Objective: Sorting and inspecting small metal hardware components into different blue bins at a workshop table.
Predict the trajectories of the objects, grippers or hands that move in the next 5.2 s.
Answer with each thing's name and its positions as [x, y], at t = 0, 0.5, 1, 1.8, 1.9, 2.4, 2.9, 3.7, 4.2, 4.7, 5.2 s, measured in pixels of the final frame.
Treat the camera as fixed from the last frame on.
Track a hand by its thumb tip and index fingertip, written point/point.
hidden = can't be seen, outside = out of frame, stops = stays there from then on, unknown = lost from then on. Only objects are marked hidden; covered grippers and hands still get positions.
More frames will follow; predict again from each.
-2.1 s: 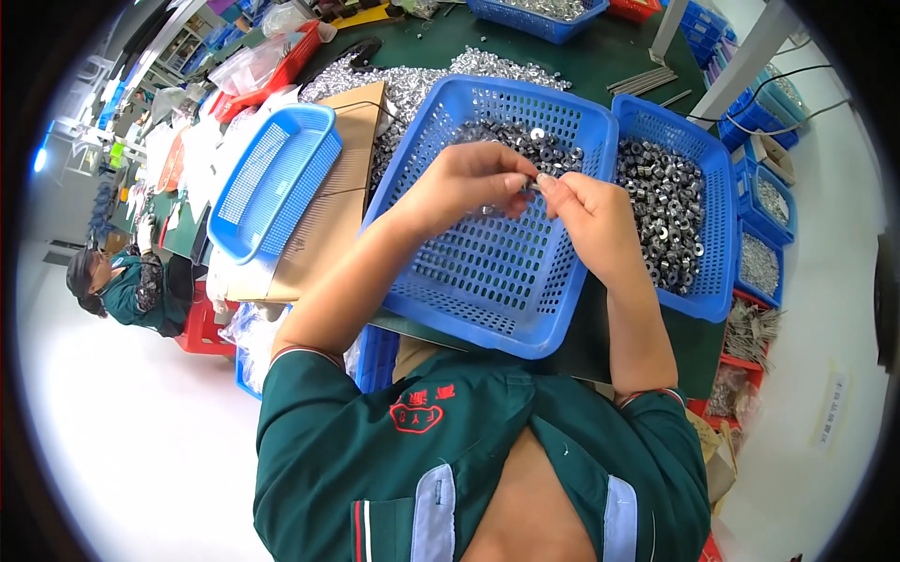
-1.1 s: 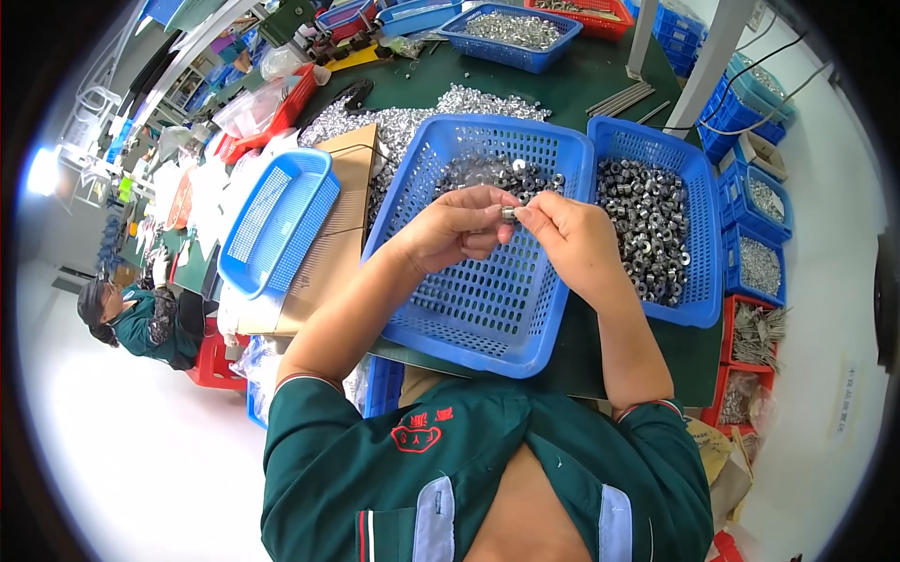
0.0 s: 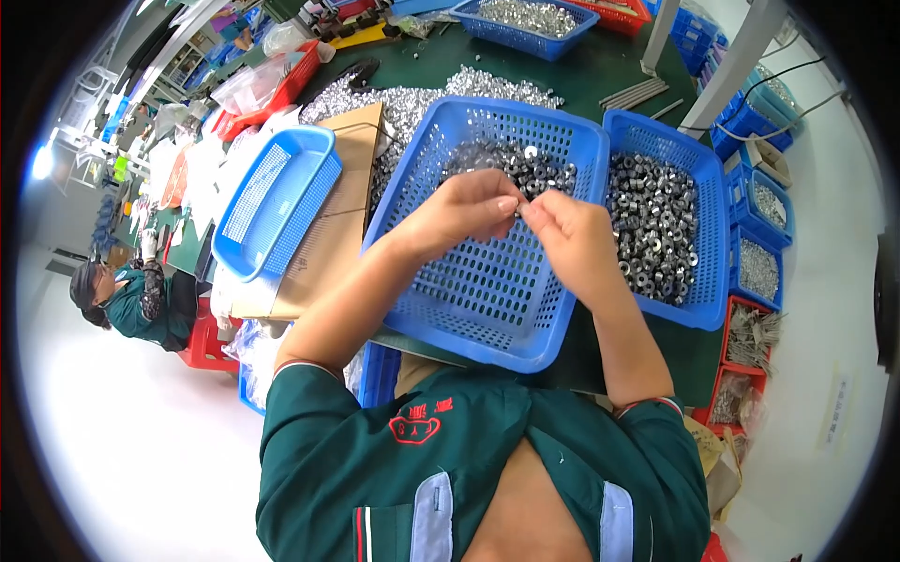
thin metal rod: [522, 205] [532, 197] [519, 208] [518, 209] [517, 207] [514, 204] [712, 199] [601, 210] [606, 202] [593, 207] [587, 215]
small metal ring nuts: [516, 205] hidden hidden [511, 204] [508, 204] [509, 204] [635, 161] hidden hidden hidden hidden
left hand: [515, 202]/[521, 207] [482, 212]/[485, 214] [466, 226]/[475, 220] [504, 197]/[509, 203] [501, 194]/[504, 204] [509, 195]/[508, 196] [634, 180]/[639, 169] [472, 203]/[476, 183] [478, 213]/[503, 156] [508, 239]/[523, 194] [501, 218]/[523, 199]
right hand: [526, 207]/[536, 221] [531, 199]/[540, 218] [524, 209]/[545, 227] [525, 211]/[540, 219] [521, 209]/[537, 218] [520, 205]/[531, 218] [716, 208]/[699, 217] [613, 218]/[617, 225] [611, 208]/[617, 217] [596, 213]/[602, 212] [588, 222]/[600, 221]

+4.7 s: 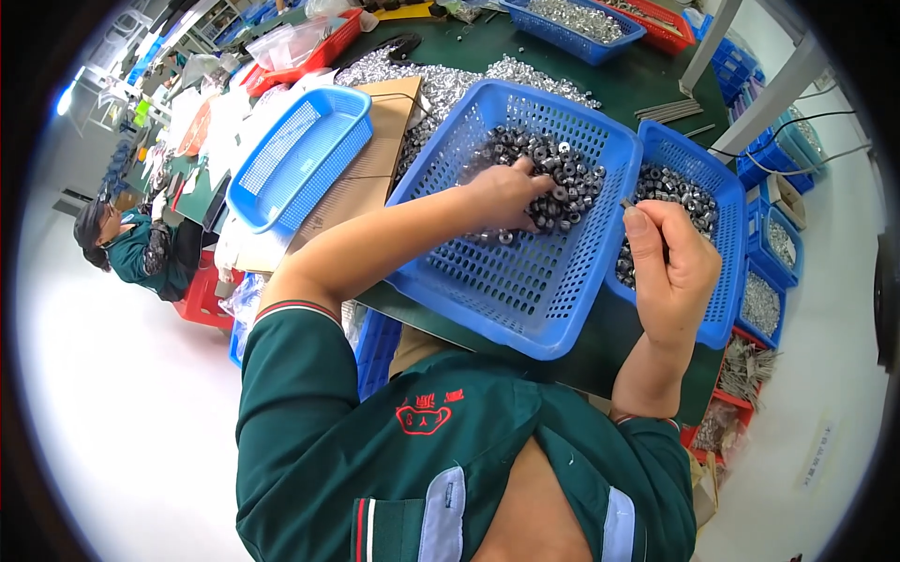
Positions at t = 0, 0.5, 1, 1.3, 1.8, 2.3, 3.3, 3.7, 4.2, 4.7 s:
thin metal rod: [627, 205] [622, 212] [595, 226] [588, 230] [580, 228] [567, 189] [567, 186] [585, 185] [582, 188] [558, 191]
small metal ring nuts: hidden hidden hidden hidden hidden [547, 187] [559, 186] [545, 226] [543, 208] [549, 186]
left hand: [528, 230]/[549, 188] [525, 207]/[550, 192] [502, 233]/[512, 228] [499, 231]/[509, 227] [514, 239]/[510, 235] [539, 172]/[543, 170] [558, 180]/[556, 180] [540, 247]/[545, 236] [546, 228]/[548, 218] [551, 179]/[548, 176]
right hand: [630, 212]/[634, 212] [622, 218]/[633, 220] [593, 232]/[610, 229] [586, 236]/[604, 232] [583, 236]/[598, 238] [574, 195]/[584, 194] [566, 192]/[567, 206] [593, 188]/[594, 212] [582, 193]/[588, 209] [562, 193]/[575, 205]

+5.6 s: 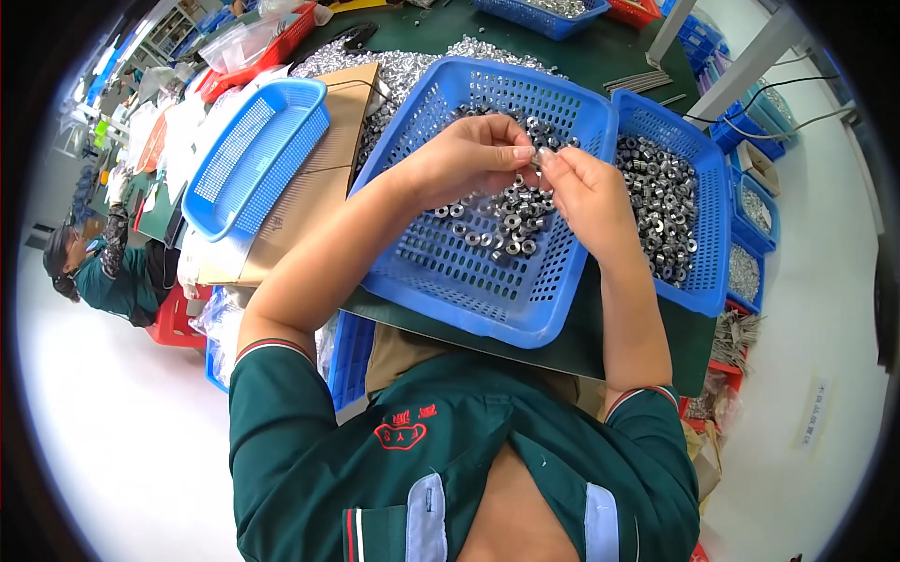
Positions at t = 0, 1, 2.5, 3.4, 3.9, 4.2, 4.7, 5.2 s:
thin metal rod: [543, 156] [553, 152] [534, 156] [841, 315] [837, 307] [753, 226] [608, 175] [553, 160]
small metal ring nuts: [536, 157] [511, 158] hidden hidden hidden hidden hidden hidden
left hand: [530, 149]/[530, 150] [518, 138]/[529, 152] [524, 142]/[530, 159] [660, 207]/[672, 202] [683, 190]/[694, 178] [538, 186]/[545, 170] [523, 209]/[523, 189] [524, 151]/[536, 143]
right hand: [549, 155]/[547, 181] [559, 156]/[565, 175] [532, 162]/[545, 171] [847, 328]/[827, 296] [844, 322]/[825, 286] [761, 238]/[750, 223] [614, 184]/[620, 183] [570, 164]/[580, 166]

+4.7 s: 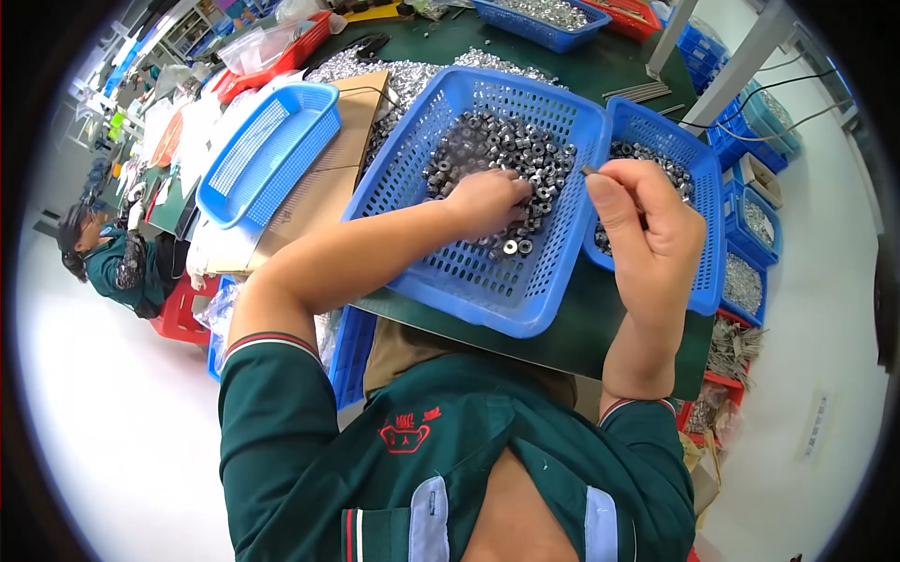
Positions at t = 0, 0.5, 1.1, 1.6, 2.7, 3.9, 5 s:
thin metal rod: [589, 171] [543, 163] [528, 163] [562, 147] [534, 160] [527, 160] [518, 168]
small metal ring nuts: hidden [527, 163] [521, 159] hidden [508, 162] [522, 160] [504, 152]
left hand: [521, 216]/[521, 198] [517, 155]/[529, 150] [516, 148]/[521, 159] [504, 210]/[505, 202] [508, 145]/[517, 152] [516, 149]/[518, 154] [500, 139]/[513, 143]
right hand: [594, 179]/[601, 179] [559, 166]/[569, 169] [531, 166]/[547, 178] [562, 150]/[572, 183] [541, 163]/[549, 175] [529, 162]/[532, 191] [526, 169]/[530, 181]

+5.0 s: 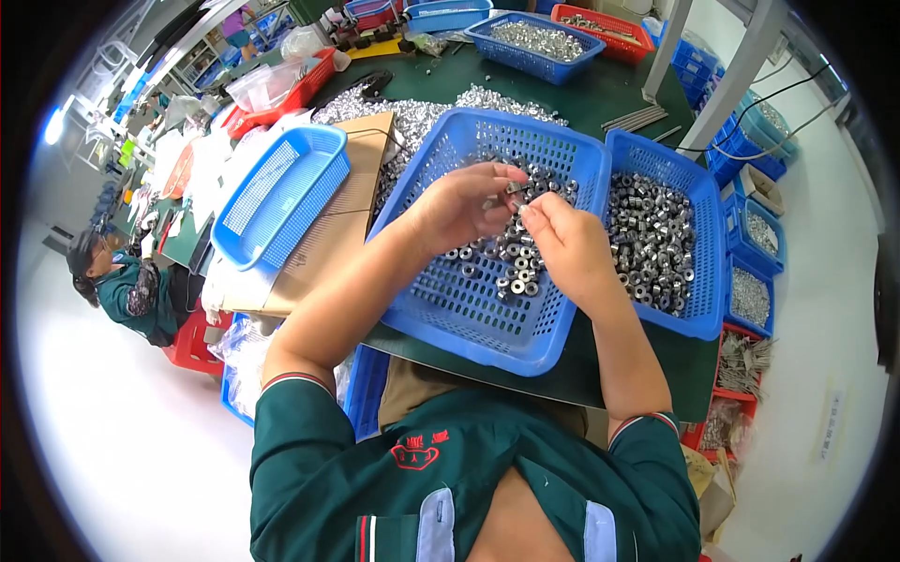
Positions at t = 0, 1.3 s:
thin metal rod: [520, 208] [536, 193]
small metal ring nuts: [506, 192] [494, 208]
left hand: [503, 180]/[515, 183] [500, 203]/[507, 201]

